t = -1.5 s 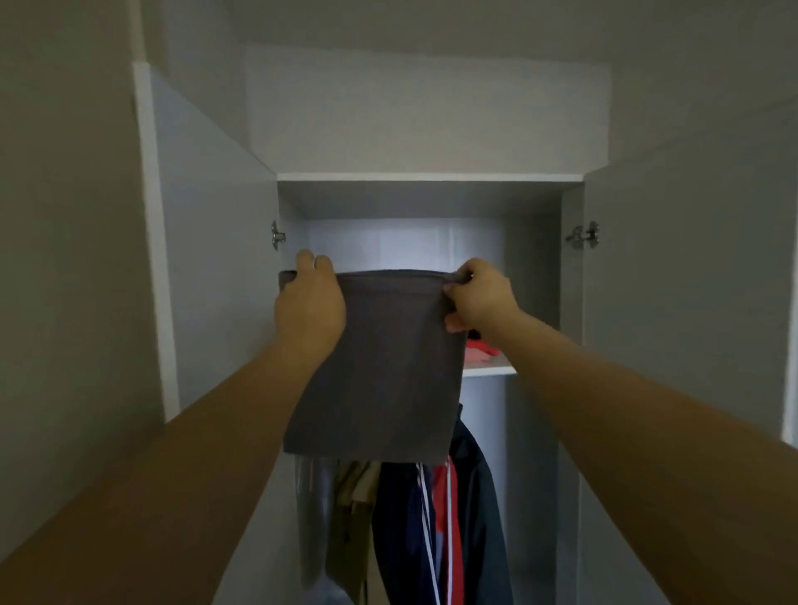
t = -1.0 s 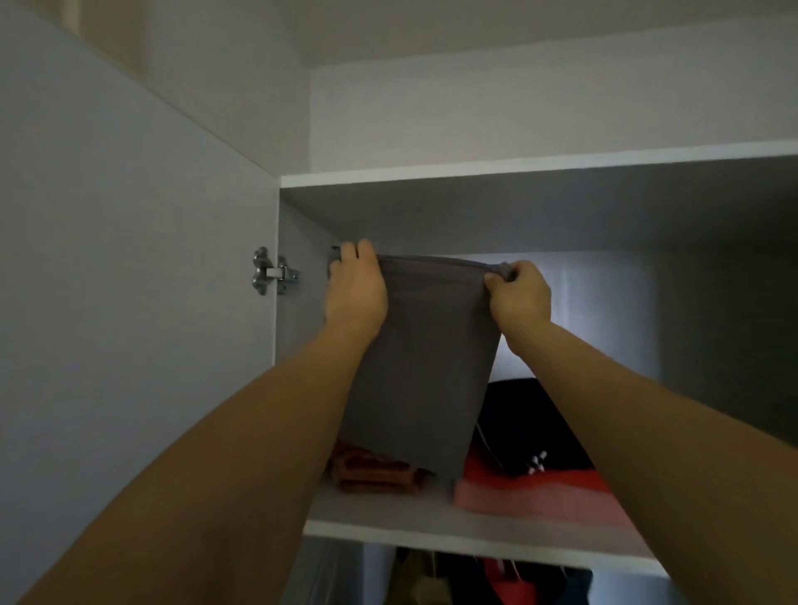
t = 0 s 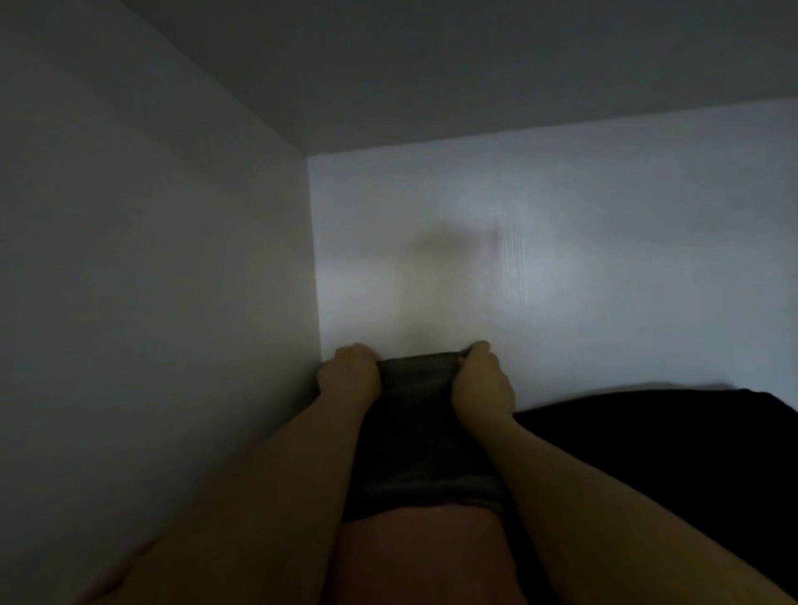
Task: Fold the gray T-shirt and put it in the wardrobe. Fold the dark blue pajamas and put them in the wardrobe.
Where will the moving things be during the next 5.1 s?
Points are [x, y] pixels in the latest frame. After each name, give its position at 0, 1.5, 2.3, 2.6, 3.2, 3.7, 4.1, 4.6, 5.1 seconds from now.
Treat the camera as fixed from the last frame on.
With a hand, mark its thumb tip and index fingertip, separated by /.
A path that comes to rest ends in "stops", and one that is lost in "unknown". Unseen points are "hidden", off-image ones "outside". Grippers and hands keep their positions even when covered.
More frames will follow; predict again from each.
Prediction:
gray T-shirt: [418, 433] [454, 447] hidden hidden hidden hidden hidden hidden hidden
left hand: [366, 376]/[361, 365] [449, 349]/[438, 315] unknown
right hand: [475, 366]/[472, 363] [565, 350]/[585, 315] unknown

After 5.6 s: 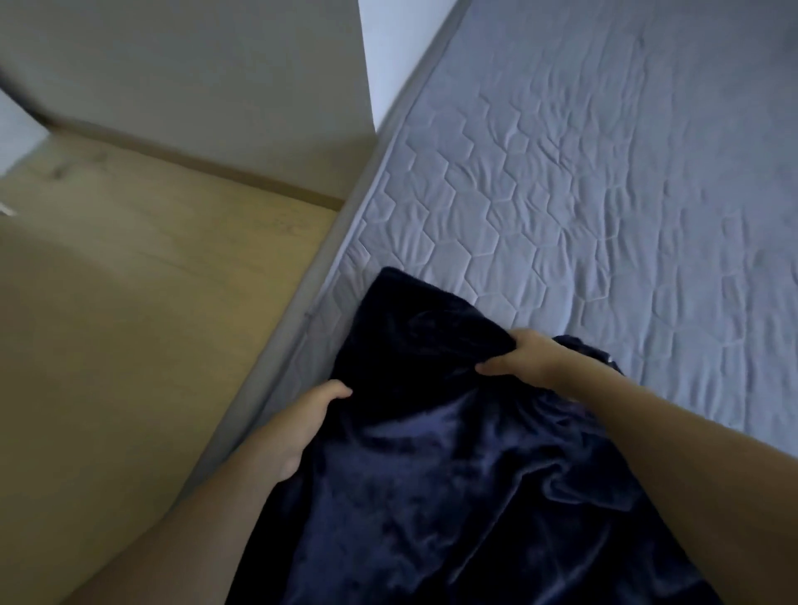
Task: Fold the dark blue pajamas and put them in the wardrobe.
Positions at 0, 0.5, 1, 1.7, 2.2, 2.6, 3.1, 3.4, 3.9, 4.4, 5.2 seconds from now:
dark blue pajama top: [449, 474] hidden hidden [601, 412] [593, 451] [582, 482] [579, 485] [574, 480] [717, 519] outside outside

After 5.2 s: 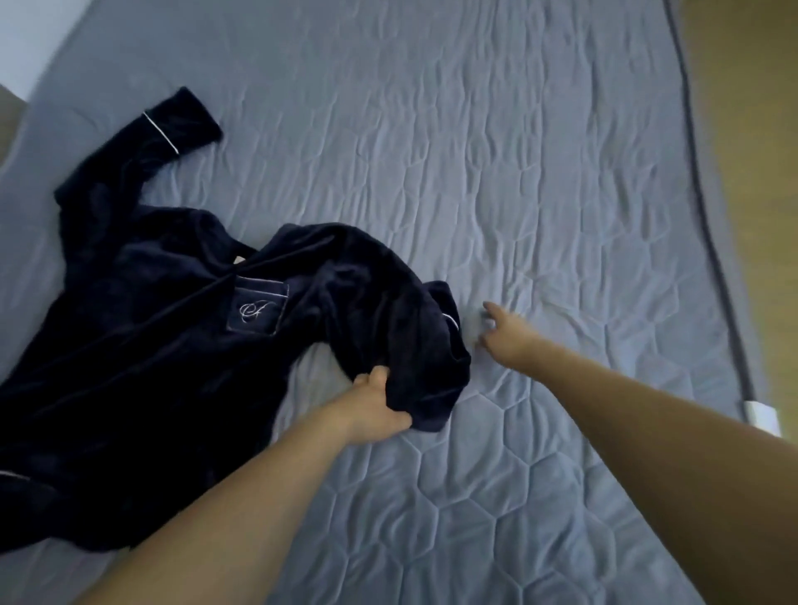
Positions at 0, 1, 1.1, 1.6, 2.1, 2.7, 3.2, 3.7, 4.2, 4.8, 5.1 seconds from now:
dark blue pajama top: [175, 362] [239, 353] [235, 346] [330, 313] [253, 360] [138, 378] [135, 421] [172, 410] [214, 380] [248, 280] [279, 308]
left hand: [409, 416]/[392, 371] [476, 300]/[475, 281] [476, 310]/[486, 274] [545, 275]/[551, 282] [428, 406]/[423, 353] [199, 550]/[176, 504] outside/[275, 561] [182, 441]/[199, 430] [205, 249]/[207, 230] [252, 138]/[239, 115] [284, 204]/[272, 183]
right hand: [484, 335]/[486, 304] [648, 375]/[639, 384] [614, 372]/[626, 375] [732, 397]/[746, 382] [567, 431]/[588, 405] [263, 420]/[263, 417] [299, 468]/[315, 479] [277, 486]/[296, 482] [335, 276]/[360, 242] [380, 168]/[407, 127] [352, 219]/[376, 198]

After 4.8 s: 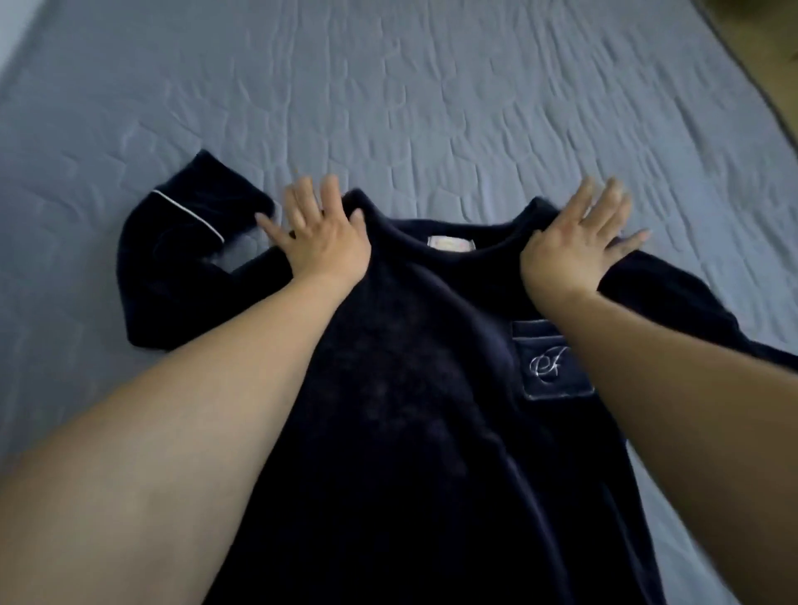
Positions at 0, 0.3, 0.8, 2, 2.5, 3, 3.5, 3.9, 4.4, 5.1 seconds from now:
dark blue pajama top: [436, 437] [418, 440] [418, 440] [337, 509] [286, 524] [239, 538] [340, 550] [463, 537] [421, 532] outside
left hand: [358, 217]/[329, 188] [372, 289]/[345, 262] [374, 288]/[347, 257] [24, 386]/[71, 368] unknown
right hand: [546, 243]/[588, 192] [473, 300]/[497, 269] [474, 300]/[498, 270] [305, 377]/[308, 336] unknown

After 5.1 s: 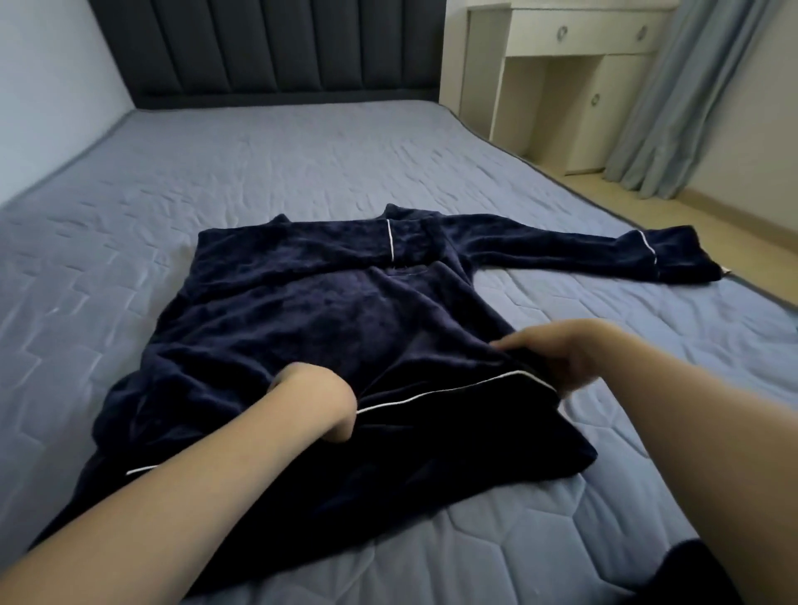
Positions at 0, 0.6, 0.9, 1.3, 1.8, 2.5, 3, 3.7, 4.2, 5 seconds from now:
dark blue pajama top: [330, 349] [323, 360] [327, 364] [415, 359] [474, 272] [404, 276] [359, 334] [356, 356] stops
left hand: [334, 423]/[330, 419] [389, 495]/[377, 502] [531, 465]/[510, 426] [544, 312]/[536, 319] [599, 216]/[598, 223] [565, 183]/[583, 179] [284, 208]/[292, 229] [297, 216]/[294, 211] [276, 263]/[257, 243] [296, 525]/[302, 419]
right hand: [490, 354]/[499, 376] [516, 383]/[537, 398] [535, 371]/[539, 378] [623, 283]/[616, 291] [685, 287]/[677, 289] [630, 234]/[622, 220] [429, 257]/[454, 219] [373, 239]/[392, 220] [378, 258]/[395, 238] [394, 489]/[361, 444]

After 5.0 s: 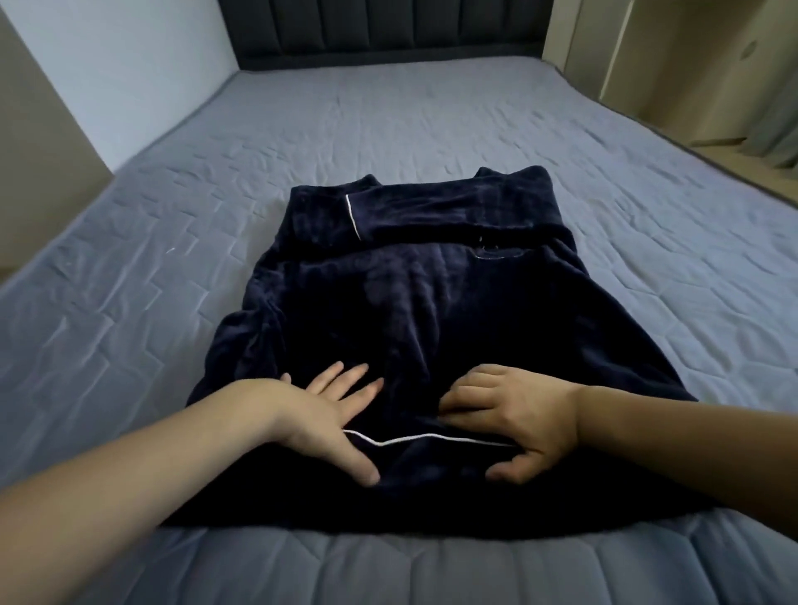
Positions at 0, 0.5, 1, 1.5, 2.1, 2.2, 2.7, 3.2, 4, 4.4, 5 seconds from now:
dark blue pajama top: [424, 337] [422, 321] [420, 315] [417, 286] [416, 245] [428, 243] [421, 280] [421, 269] [326, 232] outside [344, 321]
right hand: [475, 464]/[441, 412] [422, 496]/[422, 448] [454, 426]/[456, 433] [610, 290]/[574, 264] [574, 129]/[581, 125] [567, 124]/[574, 121] [493, 175]/[500, 184] [494, 182]/[497, 178] [261, 142]/[263, 148] outside [485, 200]/[479, 211]

